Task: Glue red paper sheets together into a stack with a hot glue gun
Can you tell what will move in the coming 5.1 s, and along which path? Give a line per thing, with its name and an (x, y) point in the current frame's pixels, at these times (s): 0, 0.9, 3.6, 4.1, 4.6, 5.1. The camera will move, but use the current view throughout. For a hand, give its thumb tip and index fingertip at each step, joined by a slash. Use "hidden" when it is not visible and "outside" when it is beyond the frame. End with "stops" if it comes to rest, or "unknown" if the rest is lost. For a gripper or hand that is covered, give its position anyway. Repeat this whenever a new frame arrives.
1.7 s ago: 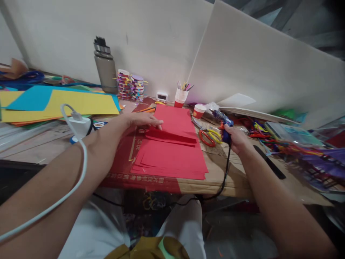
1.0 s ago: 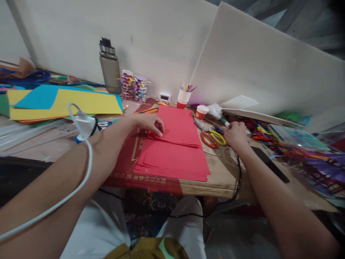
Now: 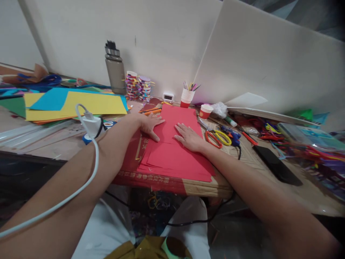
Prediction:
long translucent glue stick: hidden hidden hidden (178, 106) (233, 113) (226, 127)
left hand: (157, 143)/(166, 122) (182, 137)/(176, 123) unknown
right hand: (174, 136)/(175, 127) (178, 137)/(179, 126) (112, 121)/(109, 121) (182, 117)/(179, 116) (234, 126)/(235, 130) (228, 137)/(231, 134)

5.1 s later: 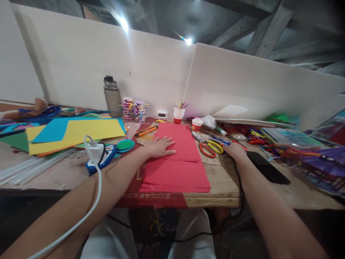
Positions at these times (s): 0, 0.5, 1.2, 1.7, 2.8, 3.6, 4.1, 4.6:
blue hot glue gun: (223, 142) (229, 127) (191, 128) (191, 127) (197, 129) stops
long translucent glue stick: (218, 137) (236, 122) (197, 119) (231, 114) (233, 131) (231, 132) (229, 132) (226, 132)
right hand: (222, 146)/(224, 143) (225, 135)/(224, 139) (191, 139)/(195, 135) (215, 127)/(212, 129) (215, 126)/(214, 132) (217, 125)/(215, 129) (217, 126)/(216, 131) (207, 129)/(204, 131)

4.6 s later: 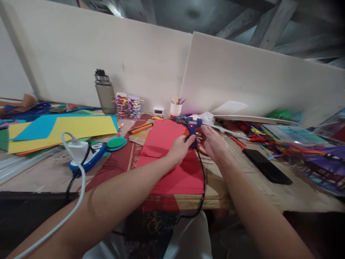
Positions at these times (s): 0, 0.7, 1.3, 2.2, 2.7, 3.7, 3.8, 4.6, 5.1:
blue hot glue gun: (191, 124) (211, 128) (199, 126) (205, 129) (203, 130) (199, 132) (199, 132) (195, 133) (195, 133)
long translucent glue stick: (224, 129) (247, 139) (238, 126) (246, 120) (245, 121) (241, 121) (241, 122) (232, 130) (232, 131)
glued stack of red paper sheets: (163, 138) (163, 138) (163, 138) (163, 138) (163, 138) (171, 138) (171, 138) (169, 136) (170, 136)
left hand: (198, 134)/(199, 139) (182, 151)/(181, 146) (175, 156)/(177, 151) (177, 154)/(175, 150) (180, 157)/(178, 153) (177, 153)/(177, 154) (177, 151)/(176, 152) (175, 151)/(173, 148) (164, 142)/(164, 144)
right hand: (203, 126)/(200, 128) (205, 131)/(206, 132) (193, 131)/(193, 133) (201, 137)/(201, 138) (200, 138)/(200, 139) (197, 140)/(197, 141) (198, 139)/(197, 141) (193, 139)/(192, 138) (192, 139)/(192, 138)

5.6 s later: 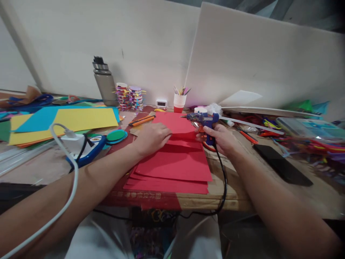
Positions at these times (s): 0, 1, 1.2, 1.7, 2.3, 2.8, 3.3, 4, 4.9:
blue hot glue gun: (207, 120) (218, 115) (218, 115) (216, 115) (215, 116) (220, 115) (218, 115) (205, 131) (196, 133)
long translucent glue stick: (251, 125) (259, 129) (259, 128) (257, 127) (256, 126) (261, 127) (259, 127) (261, 109) (249, 111)
glued stack of red paper sheets: (173, 129) (172, 125) (173, 127) (173, 132) (174, 135) (174, 138) (163, 127) stops
left hand: (170, 135)/(168, 136) (163, 128)/(161, 130) (164, 129)/(162, 130) (171, 144)/(169, 145) (176, 149)/(174, 148) (174, 153)/(176, 154) (164, 142)/(165, 142) (169, 139)/(167, 142) (169, 138)/(168, 141)
right hand: (202, 127)/(202, 126) (212, 119)/(209, 121) (211, 120)/(208, 122) (210, 122)/(207, 122) (209, 123)/(207, 123) (212, 120)/(210, 121) (211, 121)/(209, 121) (205, 139)/(206, 138) (196, 140)/(197, 139)

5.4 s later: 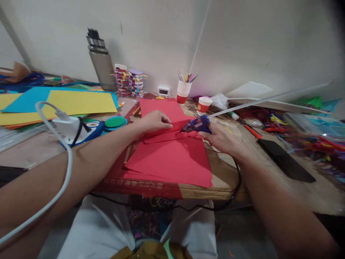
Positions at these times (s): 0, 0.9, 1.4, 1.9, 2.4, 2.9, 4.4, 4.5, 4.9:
blue hot glue gun: (199, 124) (212, 123) (210, 123) (213, 123) (215, 125) (217, 126) (216, 126) (214, 126) (199, 126)
long translucent glue stick: (260, 101) (273, 96) (272, 99) (274, 96) (274, 94) (274, 94) (271, 98) (270, 97) (265, 98)
right hand: (199, 132)/(201, 132) (211, 131)/(213, 132) (209, 129)/(211, 130) (212, 131)/(214, 132) (214, 133)/(216, 133) (216, 134)/(218, 133) (214, 134)/(216, 136) (213, 133)/(216, 134) (199, 133)/(198, 132)

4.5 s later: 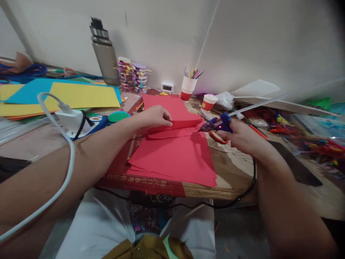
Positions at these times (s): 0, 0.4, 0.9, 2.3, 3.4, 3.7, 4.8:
blue hot glue gun: (219, 124) (203, 124) (197, 122) (198, 126) (209, 127) (214, 126) (192, 124)
long translucent glue stick: (281, 96) (276, 97) (269, 94) (270, 92) (278, 98) (280, 97) (263, 93)
right hand: (217, 132)/(220, 133) (203, 131)/(203, 130) (197, 129)/(197, 127) (199, 135)/(200, 136) (208, 134)/(209, 134) (213, 134)/(216, 135) (190, 132)/(194, 132)

